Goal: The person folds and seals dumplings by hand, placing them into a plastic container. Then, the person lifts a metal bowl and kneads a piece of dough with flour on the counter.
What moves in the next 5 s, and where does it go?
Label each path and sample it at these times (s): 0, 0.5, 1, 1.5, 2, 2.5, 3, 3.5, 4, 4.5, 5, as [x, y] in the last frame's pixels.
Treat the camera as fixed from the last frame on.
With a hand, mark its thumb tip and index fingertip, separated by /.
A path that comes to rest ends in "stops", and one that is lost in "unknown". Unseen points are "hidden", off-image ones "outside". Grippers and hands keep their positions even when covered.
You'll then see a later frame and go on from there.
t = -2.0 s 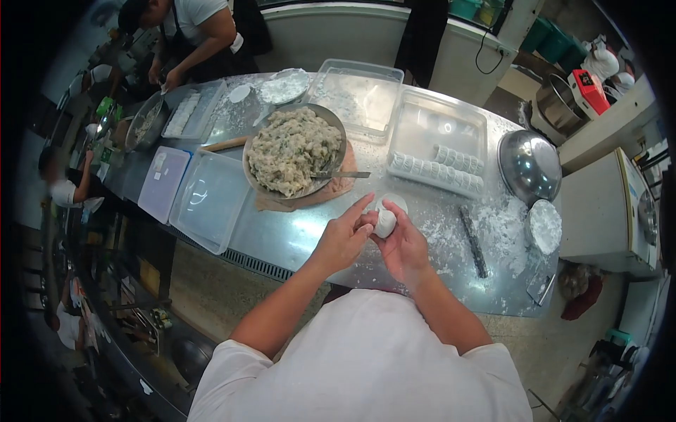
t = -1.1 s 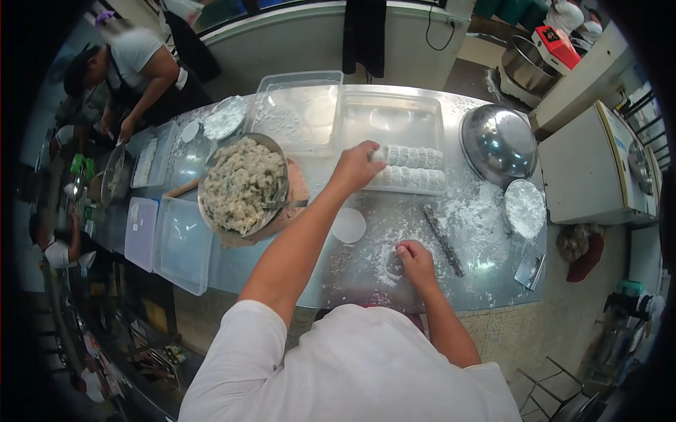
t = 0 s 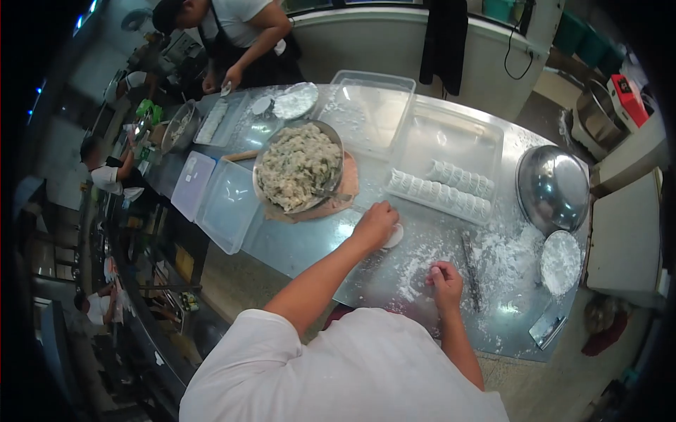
round white dumpling wrapper: [392, 234] [365, 220] [255, 157] [255, 157] [266, 151] [290, 182] [247, 143] stops
dark rolling pin: [470, 270] [470, 270] [470, 270] [470, 270] [470, 270] [470, 270] [470, 270] [470, 270] [474, 267] [513, 208] [527, 225]
metal dough scraper: [547, 325] [547, 325] [547, 325] [547, 325] [547, 325] [547, 325] [547, 325] [547, 325] [548, 318] [583, 263] [588, 224]
left hand: [391, 226]/[396, 213] [325, 200]/[327, 189] [321, 249]/[338, 226] [244, 161]/[245, 161] [250, 146]/[256, 145] [254, 173]/[259, 163] [337, 229]/[335, 211] [475, 281]/[482, 268] [484, 259]/[485, 242] [510, 208]/[518, 190] [540, 214]/[549, 199]
right hand: [433, 265]/[431, 262] [437, 263]/[436, 259] [436, 264]/[435, 260] [435, 264]/[434, 261] [436, 262]/[436, 260] [436, 262]/[436, 259] [438, 286]/[438, 284] [493, 300]/[504, 288] [546, 330]/[564, 319] [589, 265]/[590, 264] [592, 223]/[592, 225]

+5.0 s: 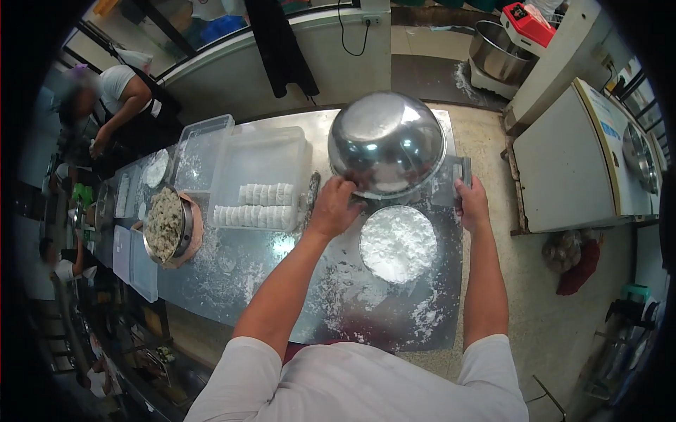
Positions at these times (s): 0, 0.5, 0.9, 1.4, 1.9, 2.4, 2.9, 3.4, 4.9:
metal dough scraper: [452, 180] [438, 146] [417, 168] [396, 172] [464, 211] [450, 225] [402, 173] [410, 178] [454, 261]
large shiny metal bowl: [387, 143] [380, 105] [379, 113] [379, 118] [377, 128] [377, 127] [376, 129] [378, 132] [386, 153]
piece of white dough: hidden [392, 191] [392, 191] [392, 191] [392, 191] [392, 191] [392, 191] [402, 192] [447, 231]
left hand: [354, 198]/[354, 179] [332, 145]/[334, 137] [329, 155]/[332, 147] [328, 161]/[327, 156] [327, 171]/[325, 167] [326, 172]/[323, 169] [322, 174]/[321, 171] [323, 174]/[322, 170] [364, 202]/[363, 193]
right hand: [455, 177]/[458, 179] [444, 146]/[453, 147] [430, 164]/[427, 158] [412, 173]/[406, 163] [460, 218]/[468, 221] [454, 229]/[466, 229] [421, 166]/[407, 159] [430, 175]/[423, 168] [456, 269]/[464, 263]

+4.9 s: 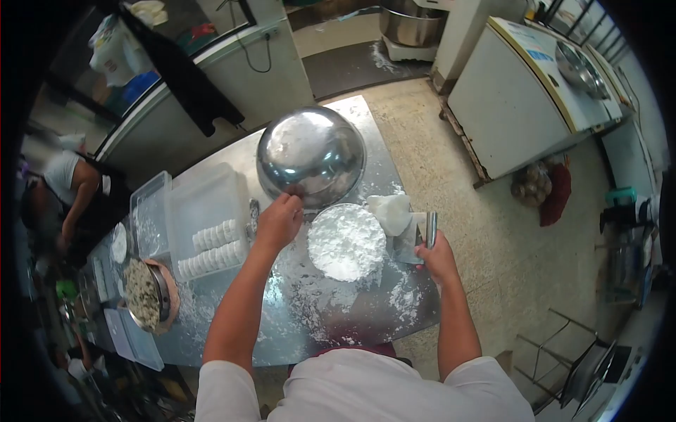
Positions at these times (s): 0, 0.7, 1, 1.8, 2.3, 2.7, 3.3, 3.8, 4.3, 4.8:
metal dough scraper: [416, 236] [418, 231] [434, 234] [416, 285] [401, 284] stops
piece of white dough: [390, 212] [405, 209] [407, 205] [349, 251] [338, 256] [337, 281] [348, 255] [338, 262] [250, 324] [225, 343]
left hand: [302, 212]/[297, 205] [389, 223]/[417, 182] [390, 215]/[412, 158] [349, 256]/[347, 201] [339, 252]/[320, 194] [325, 277]/[316, 229] [281, 281]/[267, 260] [287, 297]/[274, 277] [233, 325]/[226, 312] [233, 338]/[219, 321]
right hand: [416, 245]/[423, 236] [418, 239]/[426, 232] [439, 244]/[446, 241] [419, 294]/[425, 291] [412, 296]/[424, 281] [328, 299]/[351, 247] [368, 252]/[356, 230] [349, 265]/[335, 247] [266, 301]/[268, 286] [262, 311]/[269, 295]

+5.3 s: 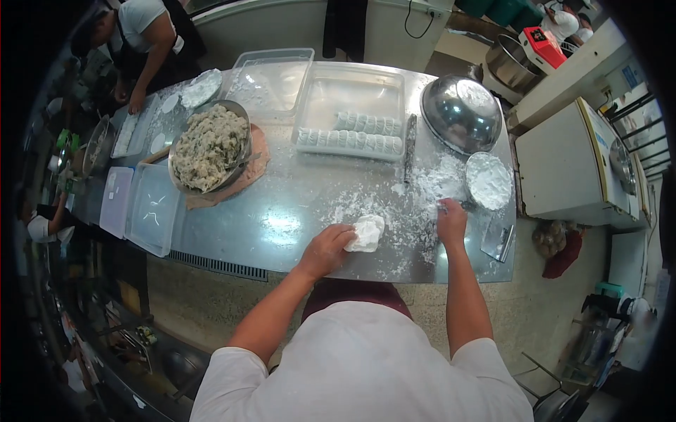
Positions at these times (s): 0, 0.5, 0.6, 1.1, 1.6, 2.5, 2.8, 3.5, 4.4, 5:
piece of white dough: [365, 233] [366, 227] [362, 233] [351, 226] [356, 220] [357, 226] [370, 216] [373, 223] [362, 228] [367, 214]
left hand: [346, 244]/[353, 232] [366, 231]/[361, 218] [361, 236]/[356, 220] [352, 237]/[340, 207] [342, 229]/[334, 203] [351, 233]/[348, 207] [353, 231]/[339, 200] [362, 225]/[348, 204] [352, 242]/[352, 215] [353, 217]/[344, 197]
right hand: [444, 204]/[439, 198] [369, 209]/[370, 208] [366, 220]/[371, 220] [346, 215]/[351, 212] [368, 198]/[368, 195] [350, 211]/[353, 202] [345, 195]/[350, 192] [393, 193]/[401, 180] [350, 222]/[354, 217] [420, 216]/[433, 197]

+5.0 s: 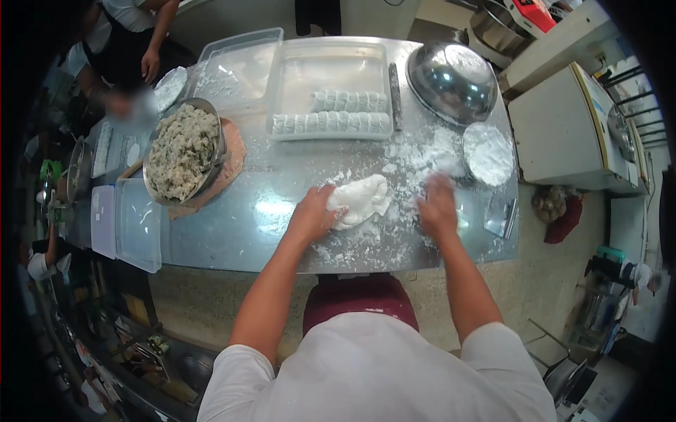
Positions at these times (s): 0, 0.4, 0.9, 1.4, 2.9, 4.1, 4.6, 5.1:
piece of white dough: [358, 202] [350, 212] [343, 205] [356, 203] [357, 195] [345, 197] [340, 212] [338, 200]
left hand: [343, 206]/[331, 185] [348, 212]/[342, 190] [342, 219]/[329, 191] [342, 216]/[322, 189] [337, 195]/[330, 177] [325, 199]/[313, 169] [341, 208]/[334, 188] [332, 213]/[316, 189]
right hand: [416, 197]/[428, 174] [346, 198]/[346, 191] [334, 199]/[337, 191] [373, 173]/[370, 165] [395, 160]/[407, 142] [322, 178]/[323, 172] [331, 194]/[334, 181] [323, 191]/[324, 183]

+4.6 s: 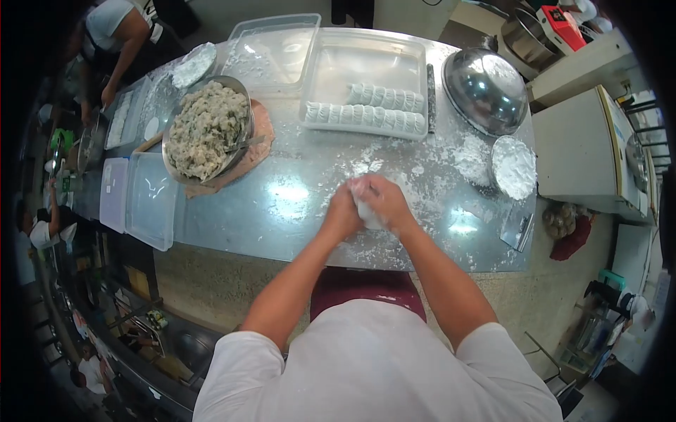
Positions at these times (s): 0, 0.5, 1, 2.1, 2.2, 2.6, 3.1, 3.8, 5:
piece of white dough: [368, 208] [366, 196] [364, 195] [379, 197] [378, 196] [376, 187] [373, 214] [379, 209] [383, 209]
left hand: [369, 204]/[364, 183] [358, 208]/[344, 182] [360, 195]/[356, 153] [363, 209]/[346, 179] [362, 210]/[352, 183] [357, 202]/[343, 177] [374, 214]/[368, 183] [361, 228]/[350, 199] [370, 230]/[376, 204]
right hand: [362, 190]/[365, 176] [352, 185]/[354, 177] [378, 167]/[376, 157] [360, 170]/[363, 162] [360, 190]/[362, 183] [356, 168]/[359, 166] [372, 196]/[371, 187] [362, 194]/[367, 190] [364, 216]/[368, 208]

